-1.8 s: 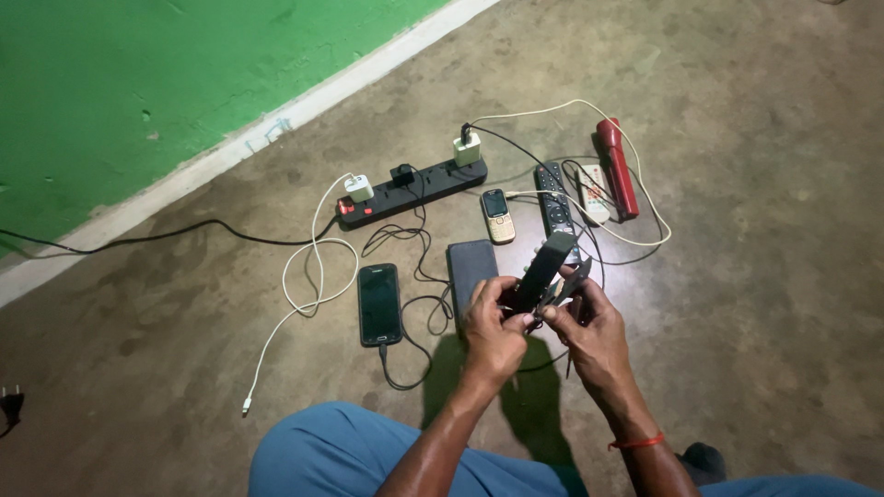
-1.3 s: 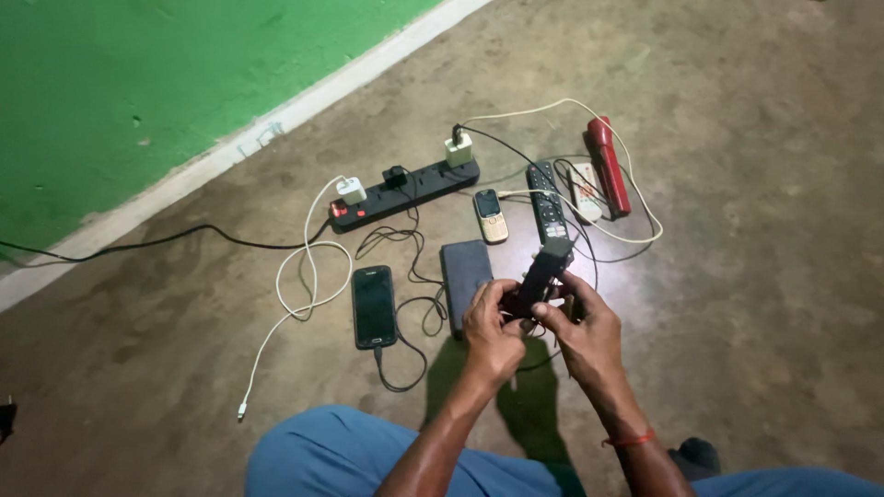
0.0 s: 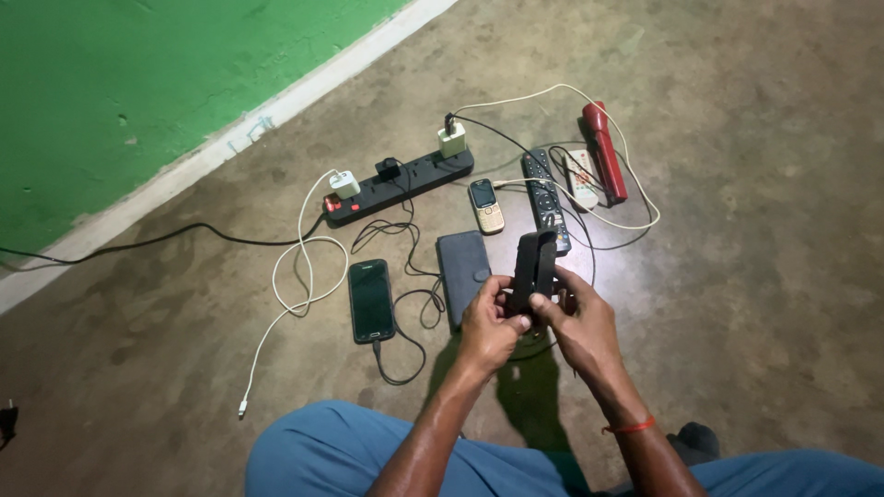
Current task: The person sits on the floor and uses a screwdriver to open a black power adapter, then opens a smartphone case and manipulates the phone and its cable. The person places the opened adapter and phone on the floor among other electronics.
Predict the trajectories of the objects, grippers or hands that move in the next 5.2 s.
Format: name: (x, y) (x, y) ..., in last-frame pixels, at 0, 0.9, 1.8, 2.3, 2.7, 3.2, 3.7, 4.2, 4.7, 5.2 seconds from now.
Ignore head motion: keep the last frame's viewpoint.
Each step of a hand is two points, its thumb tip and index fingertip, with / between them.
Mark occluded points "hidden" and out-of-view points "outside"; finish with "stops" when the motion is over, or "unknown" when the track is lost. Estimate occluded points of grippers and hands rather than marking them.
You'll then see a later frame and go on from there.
black power adapter: (533, 272) (526, 285) (511, 294) (514, 294) (513, 292) (512, 292) (511, 295) (515, 309) (507, 299) (506, 297)
left hand: (528, 320)/(519, 286) (515, 315)/(501, 270) (512, 309)/(495, 279) (516, 313)/(491, 272) (515, 311)/(492, 273) (516, 308)/(498, 275) (514, 317)/(487, 278) (503, 302)/(490, 276) (495, 298)/(456, 279) (505, 294)/(477, 262)
right hand: (537, 299)/(553, 270) (526, 319)/(547, 270) (523, 334)/(532, 280) (526, 334)/(534, 279) (526, 331)/(534, 278) (524, 327)/(534, 277) (524, 328)/(532, 281) (556, 304)/(552, 292) (542, 329)/(534, 300) (542, 328)/(534, 305)

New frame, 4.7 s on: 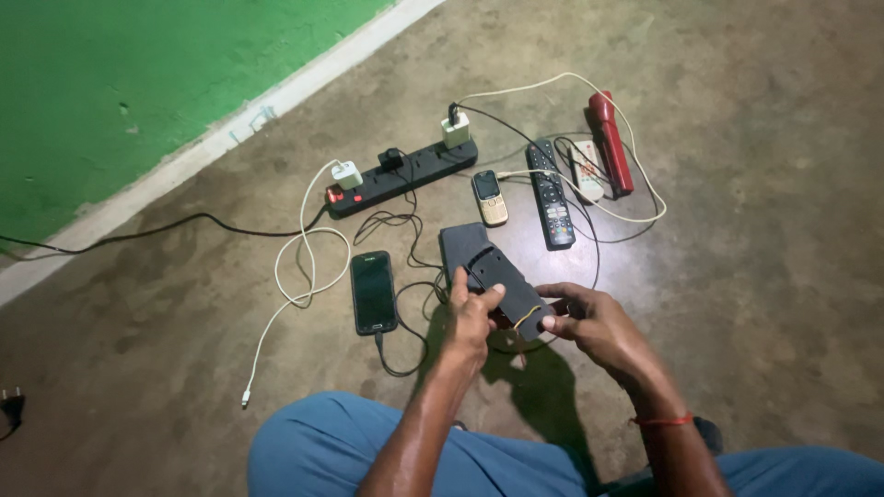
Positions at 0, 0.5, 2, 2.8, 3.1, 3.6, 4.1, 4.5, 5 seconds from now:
black power adapter: (510, 291) (509, 289) (522, 278) (519, 277) (516, 279) (514, 287) (515, 297) (507, 295) (507, 293)
left hand: (498, 290)/(458, 271) (507, 286)/(479, 254) (520, 300)/(493, 253) (518, 299)/(489, 254) (520, 303)/(495, 251) (513, 295)/(497, 265) (501, 289)/(499, 271) (492, 287)/(489, 273) (500, 291)/(488, 270)
right hand: (544, 322)/(536, 293) (545, 321)/(537, 298) (534, 312)/(554, 266) (527, 312)/(547, 265) (528, 314)/(543, 268) (522, 323)/(539, 281) (566, 285)/(559, 281) (545, 313)/(534, 305) (539, 320)/(536, 303)

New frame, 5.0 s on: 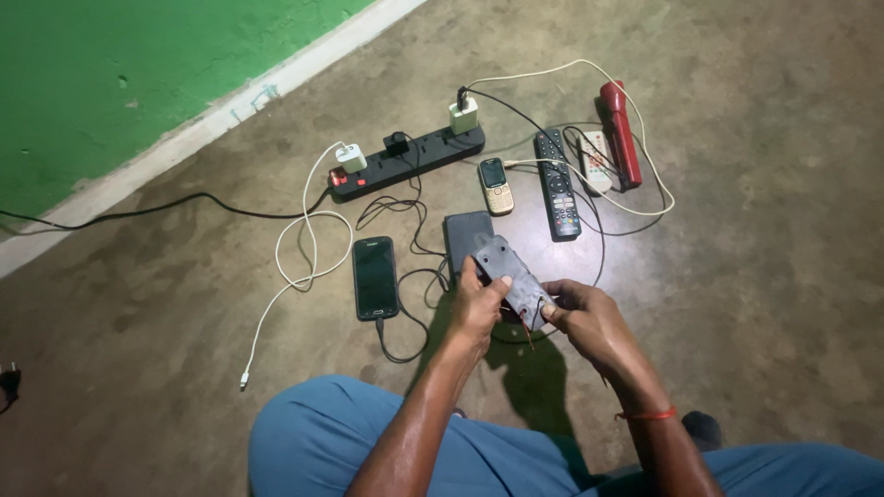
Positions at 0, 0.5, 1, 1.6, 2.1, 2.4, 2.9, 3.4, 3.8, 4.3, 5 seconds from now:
black power adapter: (514, 282) (507, 278) (516, 276) (509, 278) (512, 276) (513, 280) (535, 300) (556, 325) (558, 330) stops
small screwdriver: (599, 370) (586, 368) (600, 348) (614, 327) (582, 375) (579, 374) hidden hidden hidden hidden (601, 285)
left hand: (507, 280)/(495, 257) (502, 278)/(485, 251) (512, 278)/(497, 248) (502, 275)/(487, 250) (506, 274)/(489, 245) (506, 277)/(491, 248) (527, 295)/(516, 261) (549, 320)/(540, 283) (554, 323)/(539, 279) (548, 323)/(543, 289) (556, 323)/(555, 287)
right hand: (546, 309)/(543, 293) (527, 325)/(539, 286) (533, 320)/(541, 284) (588, 325)/(589, 318) (528, 376)/(526, 371) (527, 359)/(526, 354) (584, 299)/(585, 298) (558, 295)/(557, 289) (557, 296)/(558, 287) (564, 294)/(556, 280) (564, 294)/(565, 278)

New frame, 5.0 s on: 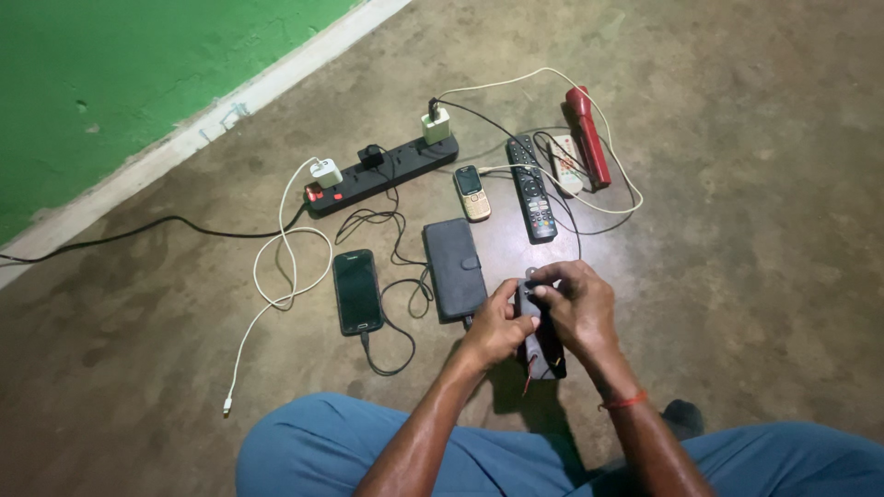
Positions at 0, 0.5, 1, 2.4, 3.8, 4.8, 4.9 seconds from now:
small screwdriver: (575, 280) (589, 256) (579, 275) (563, 271) (552, 276) stops
left hand: (535, 320)/(532, 286) (532, 319)/(527, 283) (528, 319)/(522, 284) (527, 314)/(517, 272) (523, 313)/(515, 274) (522, 316)/(516, 281) (526, 312)/(510, 269)
right hand: (541, 292)/(541, 277) (593, 256)/(586, 243) (616, 247)/(607, 250) (560, 265)/(568, 255) (555, 289)/(544, 239) (547, 280)/(553, 227) (552, 282)/(548, 231)

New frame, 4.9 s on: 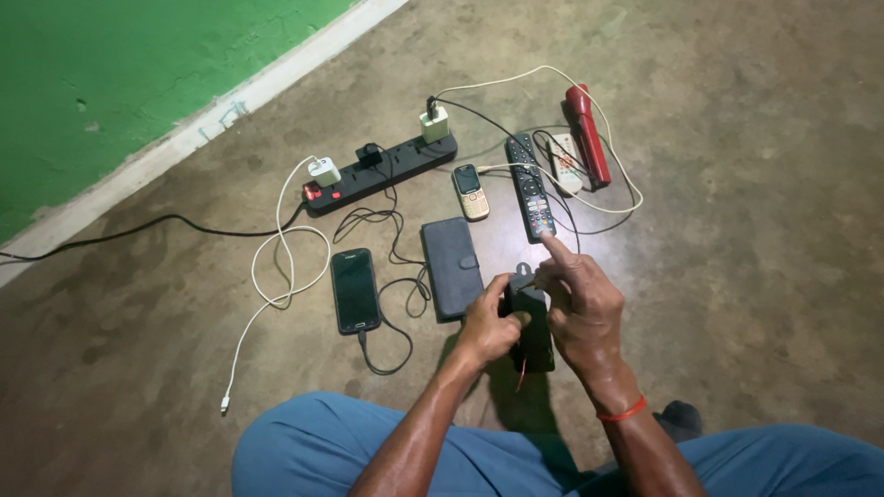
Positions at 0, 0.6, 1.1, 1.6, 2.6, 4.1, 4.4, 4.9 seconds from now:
black power adapter: (529, 322) (526, 321) (519, 314) stops
small screwdriver: (548, 277) (546, 276) (543, 282) (543, 282) (546, 284) (541, 292) stops
right hand: (551, 281)/(547, 230) (547, 278)/(545, 230) (548, 279)/(554, 272) (551, 291)/(553, 278) (543, 293)/(556, 279) (544, 295)/(550, 287) stops

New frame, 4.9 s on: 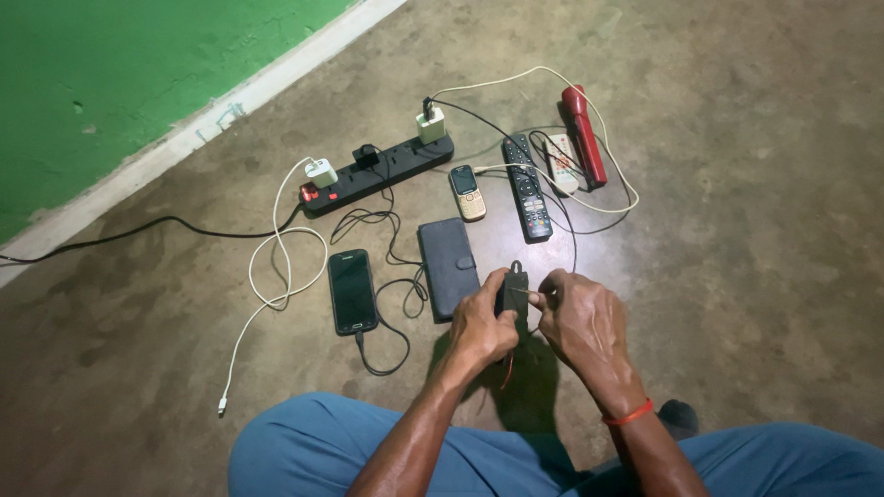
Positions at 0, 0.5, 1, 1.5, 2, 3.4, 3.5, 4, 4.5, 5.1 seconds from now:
right hand: (535, 291)/(550, 292) (533, 295)/(548, 294) (535, 288)/(543, 298) (522, 295)/(536, 285) (532, 292)/(539, 293) (537, 298)/(544, 303) (536, 292)/(540, 287) (534, 290)/(531, 294) (528, 298)/(538, 298) (534, 298)/(533, 304)

